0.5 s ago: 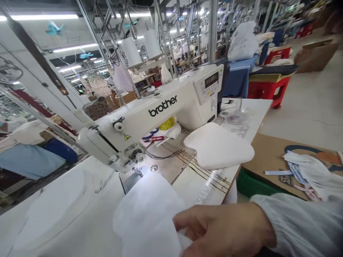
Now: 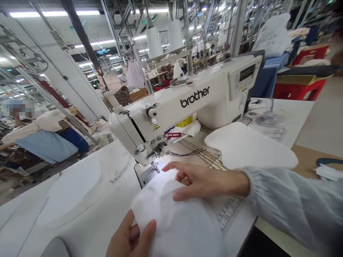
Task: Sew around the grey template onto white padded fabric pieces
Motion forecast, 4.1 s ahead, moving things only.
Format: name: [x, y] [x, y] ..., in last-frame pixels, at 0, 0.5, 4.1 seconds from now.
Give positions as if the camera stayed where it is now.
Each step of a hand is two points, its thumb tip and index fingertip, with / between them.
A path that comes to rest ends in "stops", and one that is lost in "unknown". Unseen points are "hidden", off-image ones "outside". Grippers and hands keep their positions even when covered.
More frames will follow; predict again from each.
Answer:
white padded fabric piece: [174, 218] [170, 222] [172, 209]
right hand: [173, 199]/[163, 174] [172, 181]/[166, 181] [201, 215]/[190, 218]

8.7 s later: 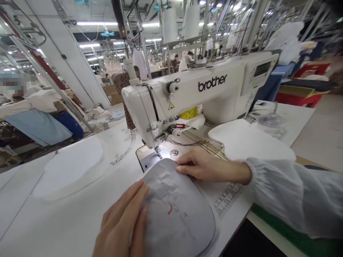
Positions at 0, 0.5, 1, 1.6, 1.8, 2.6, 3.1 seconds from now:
white padded fabric piece: [180, 214] [176, 180] [186, 202] [182, 206] [177, 198] [187, 193] [176, 214]
grey template: [174, 211] [174, 179] [180, 199] [178, 204] [175, 197] [173, 207] [172, 213]
right hand: [178, 171]/[192, 173] [181, 169]/[194, 169] [182, 184]/[191, 173] [180, 184]/[184, 173] [179, 182]/[181, 168] [238, 243]/[223, 220] [240, 245]/[221, 237]

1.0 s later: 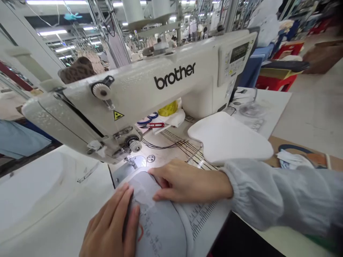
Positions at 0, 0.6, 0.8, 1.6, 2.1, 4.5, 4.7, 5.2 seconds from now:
white padded fabric piece: [158, 225] [153, 231] [149, 220] [155, 221] [143, 247] [131, 199] [119, 201] [118, 194]
grey template: [151, 223] [149, 229] [147, 220] [145, 231] [144, 239] [131, 199] [119, 200] [115, 193]
left hand: [137, 214]/[133, 188] [154, 224]/[139, 188] [152, 215]/[138, 184] unknown
right hand: [153, 204]/[163, 189] [150, 204]/[159, 186] [151, 201]/[157, 178] outside/[197, 243] outside [159, 205]/[156, 197] [146, 213]/[149, 189] [145, 199]/[147, 184]

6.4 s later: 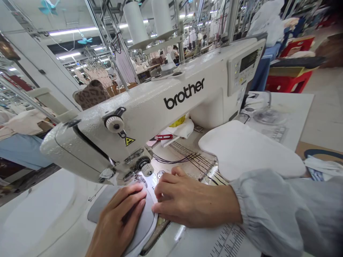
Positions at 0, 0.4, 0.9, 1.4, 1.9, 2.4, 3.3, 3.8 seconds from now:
white padded fabric piece: [124, 218] [122, 218] [120, 213] [118, 214] [115, 217] [112, 219] [112, 228] [114, 226]
grey template: [122, 216] [121, 216] [118, 210] [117, 211] [113, 214] [110, 216] [109, 227] [111, 224]
left hand: [141, 201]/[147, 193] [139, 196]/[144, 192] [142, 202]/[147, 195] [140, 197]/[144, 191] [139, 193]/[143, 189] [139, 200]/[144, 194] stops
right hand: [160, 213]/[160, 211] [159, 212]/[159, 206] [158, 212]/[157, 202] [157, 210]/[155, 198] [158, 209]/[156, 200] [158, 209]/[154, 202] [158, 208]/[155, 199] [158, 211]/[162, 199]

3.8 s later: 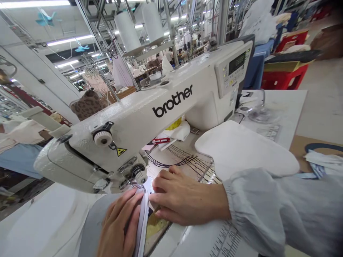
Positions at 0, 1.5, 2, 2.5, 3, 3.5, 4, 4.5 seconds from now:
white padded fabric piece: [113, 234] [121, 241] [123, 240] [124, 241] [125, 239] [121, 239] [123, 228] [118, 229]
grey template: [110, 233] [118, 241] [121, 240] [121, 240] [123, 238] [119, 237] [120, 227] [117, 228]
left hand: [137, 209]/[142, 195] [140, 211]/[140, 192] [138, 201]/[136, 190] [137, 205]/[135, 191] [140, 211]/[136, 193] [138, 201]/[132, 189] [137, 200]/[131, 189] [134, 198]/[129, 188]
right hand: [155, 217]/[160, 204] [156, 215]/[156, 208] [158, 207]/[160, 205] [171, 224]/[160, 229] [170, 223]/[163, 229] [166, 212]/[161, 217] [165, 211]/[165, 214] [162, 207]/[160, 209]

